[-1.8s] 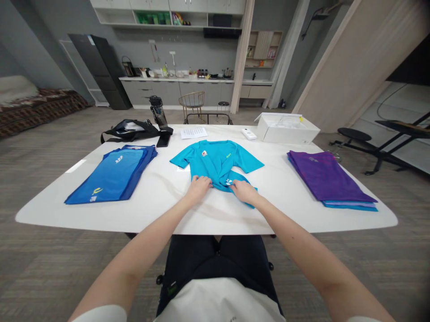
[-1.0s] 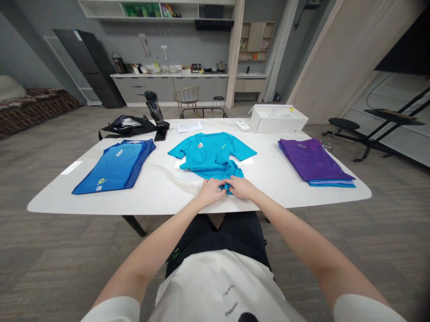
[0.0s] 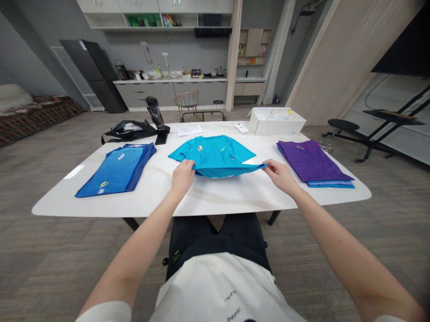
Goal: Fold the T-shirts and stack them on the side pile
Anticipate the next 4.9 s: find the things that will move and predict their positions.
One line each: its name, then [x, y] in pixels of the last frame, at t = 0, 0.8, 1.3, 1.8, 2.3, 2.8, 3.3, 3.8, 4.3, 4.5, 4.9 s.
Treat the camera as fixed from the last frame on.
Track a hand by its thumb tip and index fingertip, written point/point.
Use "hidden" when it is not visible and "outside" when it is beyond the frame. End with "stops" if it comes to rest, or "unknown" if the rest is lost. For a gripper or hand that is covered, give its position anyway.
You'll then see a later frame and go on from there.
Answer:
turquoise T-shirt: [215, 158] [213, 175] [213, 173] [213, 174] [213, 173] [212, 166] [212, 165] [214, 169] stops
left hand: [191, 170]/[195, 167] [192, 184]/[192, 186] [203, 185]/[202, 177] [187, 145]/[185, 143] [184, 141]/[183, 142] [190, 133]/[189, 130] [194, 133]/[193, 134] [203, 140]/[202, 137] [206, 150]/[202, 147] [207, 154]/[202, 150] unknown
right hand: [262, 168]/[261, 170] [248, 183]/[248, 184] [242, 176]/[243, 176] [234, 144]/[234, 144] [234, 138]/[236, 139] [229, 131]/[230, 130] [224, 131]/[225, 131] [219, 138]/[221, 135] [223, 145]/[226, 141] [215, 154]/[217, 150] [222, 158]/[227, 153]

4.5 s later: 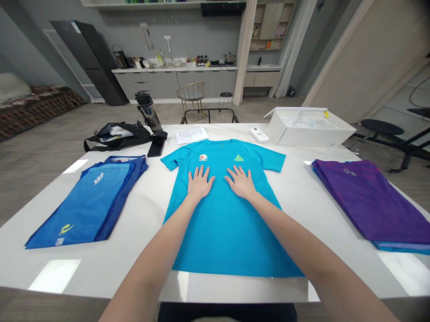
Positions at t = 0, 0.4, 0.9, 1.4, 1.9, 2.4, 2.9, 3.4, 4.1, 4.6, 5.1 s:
right hand: [226, 176]/[228, 167] [235, 184]/[241, 175] [241, 214]/[241, 199] [257, 243]/[259, 221] [263, 246]/[264, 222] [264, 235]/[267, 214] [243, 189]/[246, 178] [240, 186]/[244, 175] [247, 170]/[250, 163] [244, 151]/[247, 146] [227, 149]/[233, 144]

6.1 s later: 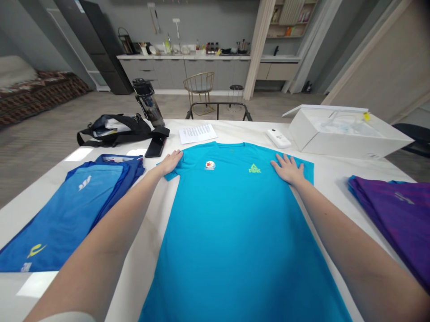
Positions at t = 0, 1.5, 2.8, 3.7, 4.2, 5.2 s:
turquoise T-shirt: [233, 215] [233, 215] [233, 210] [237, 212] [227, 216] [216, 206]
left hand: [181, 154]/[182, 152] [188, 162]/[187, 157] [262, 148]/[260, 143] [251, 136]/[250, 135] [229, 167]/[219, 169] [206, 149]/[204, 147]
right hand: [272, 161]/[277, 155] [277, 162]/[281, 160] [308, 159]/[308, 157] [256, 152]/[260, 154] [248, 150]/[243, 143] [251, 145]/[251, 143]

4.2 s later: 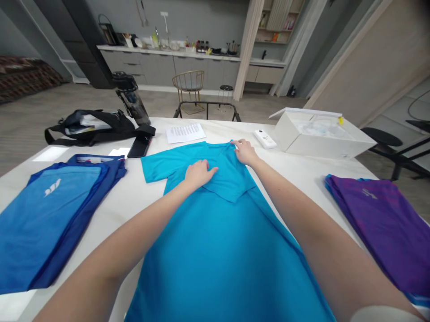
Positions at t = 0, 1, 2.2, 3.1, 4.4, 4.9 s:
turquoise T-shirt: [215, 216] [205, 205] [210, 219] [205, 226] [206, 245] [207, 245]
left hand: [217, 168]/[207, 170] [194, 149]/[192, 147] [224, 221]/[222, 203] [259, 291]/[261, 276] outside outside
right hand: [236, 150]/[231, 143] [239, 145]/[239, 143] [245, 218]/[242, 206] [266, 290]/[269, 282] outside outside

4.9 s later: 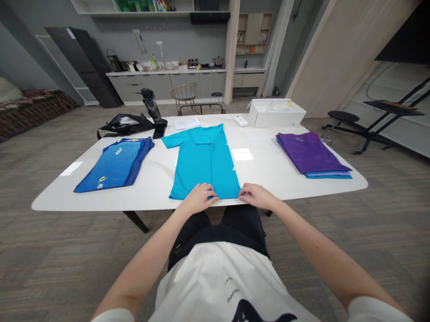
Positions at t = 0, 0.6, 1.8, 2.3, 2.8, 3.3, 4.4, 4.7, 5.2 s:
turquoise T-shirt: [204, 160] [204, 161] [204, 164] [204, 162] [203, 158] [207, 161] [208, 162] [208, 157] [213, 162]
left hand: [218, 198]/[217, 196] [207, 181]/[209, 183] [176, 136]/[177, 136] [170, 133]/[169, 136] [172, 125]/[169, 128] [198, 126]/[199, 128] [199, 131]/[199, 131] [195, 123]/[194, 124] [199, 124]/[199, 123]
right hand: [241, 197]/[239, 196] [235, 179]/[234, 180] [197, 131]/[197, 132] [191, 129]/[191, 129] [194, 124]/[194, 125] [211, 126]/[212, 129] [213, 137]/[216, 139] [220, 128]/[221, 131] [220, 126]/[223, 128]

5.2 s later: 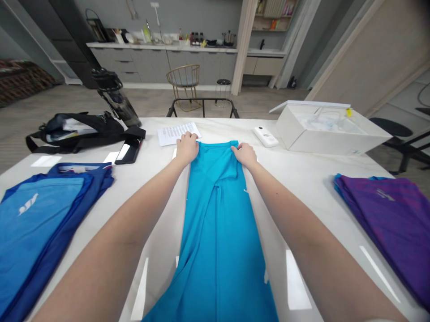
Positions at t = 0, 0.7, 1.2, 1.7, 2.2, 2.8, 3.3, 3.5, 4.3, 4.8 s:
turquoise T-shirt: [217, 215] [217, 219] [218, 233] [218, 235] [218, 242] [221, 271] [222, 289] [224, 304] [227, 315] [225, 309]
left hand: [197, 143]/[197, 139] [203, 165]/[205, 162] [205, 201]/[205, 199] [198, 246]/[192, 243] [196, 275]/[194, 268] outside/[188, 320] outside outside outside outside
right hand: [233, 147]/[238, 150] [236, 153]/[241, 148] [214, 200]/[211, 198] [204, 227]/[199, 224] [212, 242]/[208, 236] [203, 309]/[198, 297] outside/[216, 320] outside outside outside

